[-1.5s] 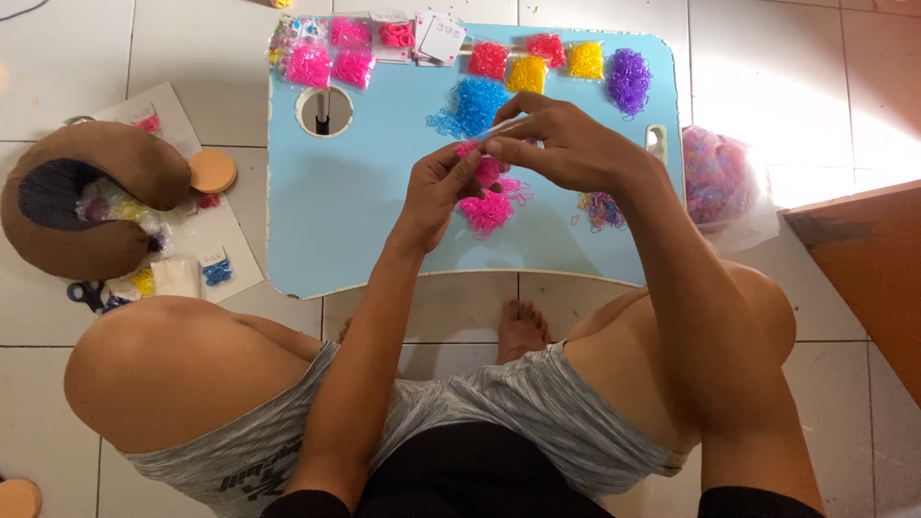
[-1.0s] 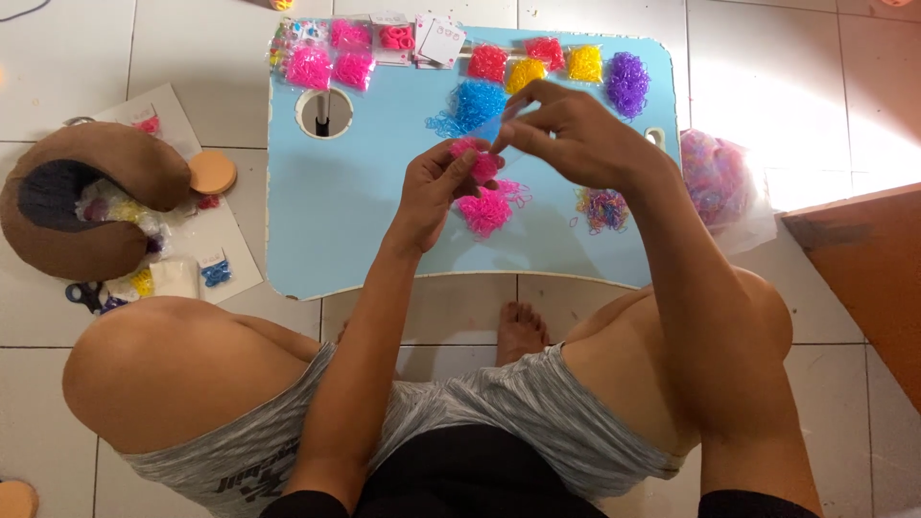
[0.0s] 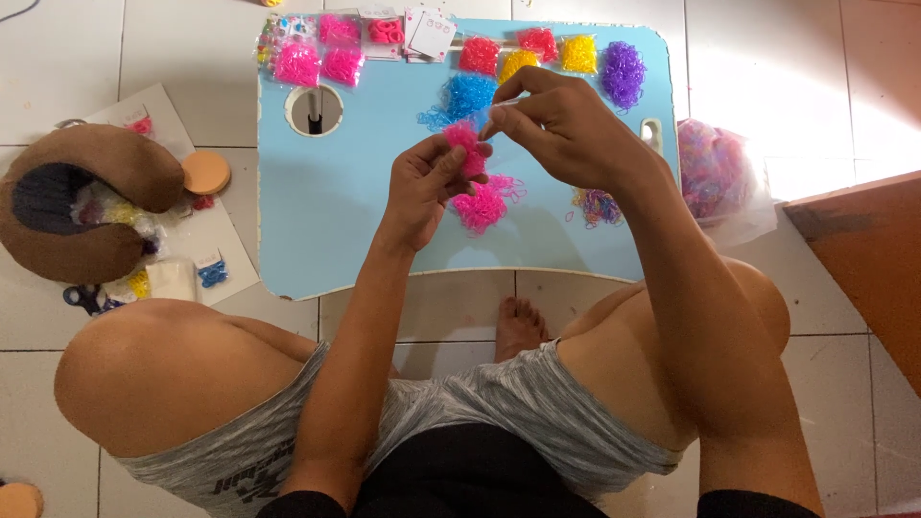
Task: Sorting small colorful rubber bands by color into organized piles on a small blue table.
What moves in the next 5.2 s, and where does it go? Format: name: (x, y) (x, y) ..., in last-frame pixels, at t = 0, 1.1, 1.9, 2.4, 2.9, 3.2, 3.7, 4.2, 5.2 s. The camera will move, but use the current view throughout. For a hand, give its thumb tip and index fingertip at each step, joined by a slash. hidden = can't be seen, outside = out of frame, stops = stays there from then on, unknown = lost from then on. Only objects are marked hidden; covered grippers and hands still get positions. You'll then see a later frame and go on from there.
small clear bag of pink rubber bands: (466, 141) (465, 147) (463, 143) (462, 148) (456, 143) (453, 146) (452, 143) (450, 141) (448, 136)
left hand: (459, 153)/(469, 142) (458, 155)/(472, 148) (446, 144)/(470, 136) (443, 147)/(468, 143) (437, 142)/(463, 145) (437, 142)/(461, 147) (434, 141)/(460, 141) (433, 139)/(462, 133) (446, 150)/(458, 136)
right hand: (495, 114)/(488, 135) (476, 136)/(465, 147) (485, 120)/(470, 129) (478, 130)/(460, 133) (486, 126)/(464, 138) (472, 144)/(449, 136) (473, 139)/(456, 137) (482, 113)/(462, 116) (466, 133)/(469, 143)

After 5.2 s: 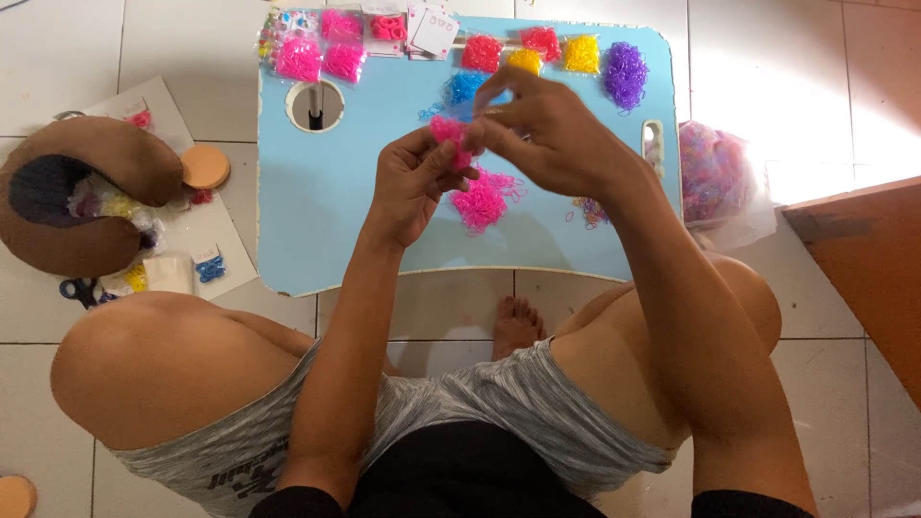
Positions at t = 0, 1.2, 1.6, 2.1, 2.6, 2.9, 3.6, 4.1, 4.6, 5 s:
small clear bag of pink rubber bands: (452, 134) (454, 134) (450, 125) (447, 122) (362, 82) (290, 64) (300, 71) (348, 104) (445, 137) (380, 104)
left hand: (449, 148)/(462, 134) (451, 149)/(464, 135) (445, 140)/(454, 121) (439, 135)/(449, 120) (361, 106)/(362, 81) (281, 99)/(295, 87) (287, 103)/(303, 93) (350, 120)/(352, 99) (437, 150)/(443, 136) (382, 112)/(386, 103)
right hand: (471, 130)/(473, 141) (470, 131)/(478, 142) (484, 97)/(498, 98) (480, 115)/(475, 75) (504, 149)/(491, 138) (491, 188)/(499, 183) (492, 187)/(495, 185) (495, 167)/(493, 162) (516, 109)/(522, 97) (499, 166)/(503, 162)

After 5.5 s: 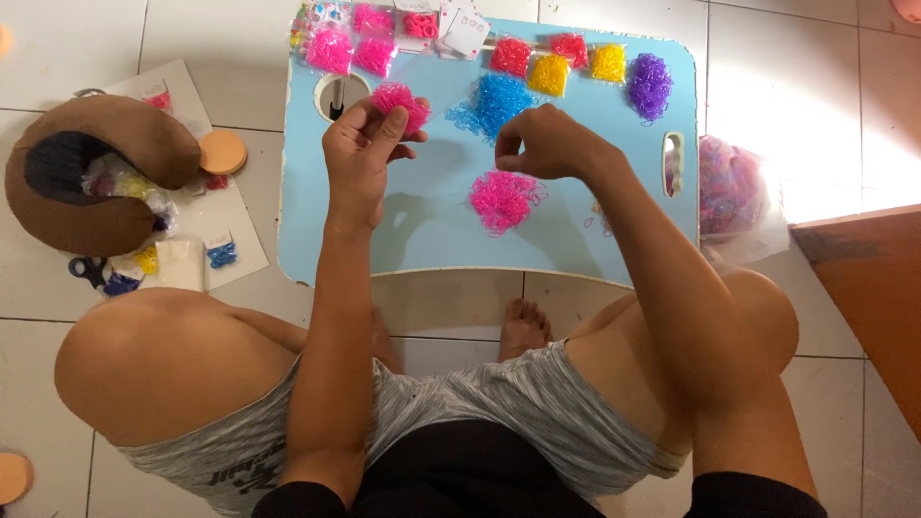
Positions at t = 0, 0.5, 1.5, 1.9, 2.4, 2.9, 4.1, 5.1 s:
small clear bag of pink rubber bands: (403, 105) (450, 124) (473, 129) (477, 132) (491, 140) stops
left hand: (404, 113)/(407, 104) (442, 134)/(445, 121) (468, 144)/(473, 130) (473, 149)/(477, 135) (480, 155)/(487, 138) stops
right hand: (503, 167)/(506, 162) (524, 98)/(526, 89) (517, 103)/(521, 90) (521, 100)/(527, 89) (522, 99)/(527, 90) (554, 154)/(499, 128) (537, 152)/(502, 119) (532, 154)/(502, 133)

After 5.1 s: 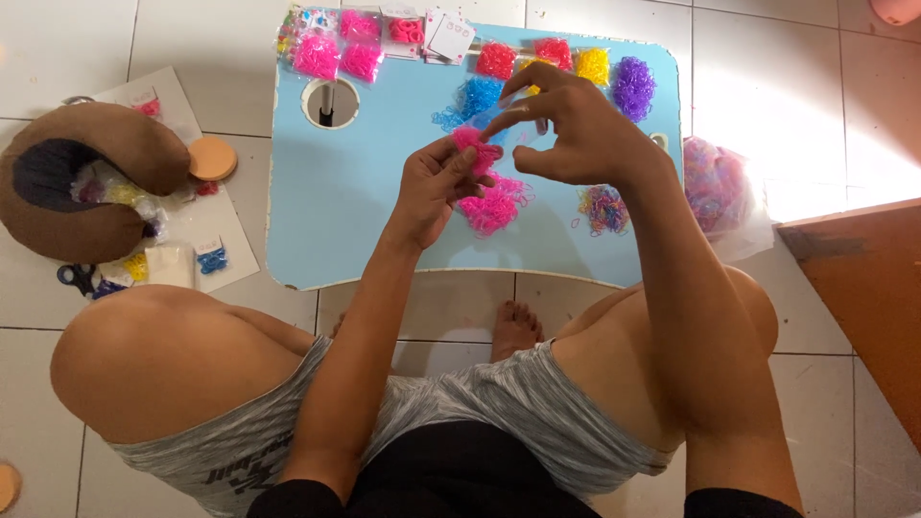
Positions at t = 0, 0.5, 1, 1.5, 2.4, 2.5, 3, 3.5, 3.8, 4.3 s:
small clear bag of pink rubber bands: (481, 145) (483, 150) (479, 146) (476, 145) (368, 81) (346, 72) (334, 74) (354, 82) (426, 111) (486, 146)
left hand: (470, 154)/(483, 143) (473, 159)/(486, 146) (471, 157)/(482, 145) (473, 156)/(484, 140) (362, 104)/(370, 89) (344, 100)/(350, 73) (328, 98)/(336, 91) (351, 106)/(360, 96) (427, 130)/(427, 103) (486, 162)/(487, 142)
right hand: (523, 157)/(493, 136) (508, 177)/(478, 138) (513, 152)/(498, 129) (497, 170)/(493, 159) (566, 159)/(549, 154) (568, 163)/(553, 157) (536, 205)/(534, 186) (541, 194)/(540, 185) (548, 176)/(552, 172) (563, 130)/(567, 119)

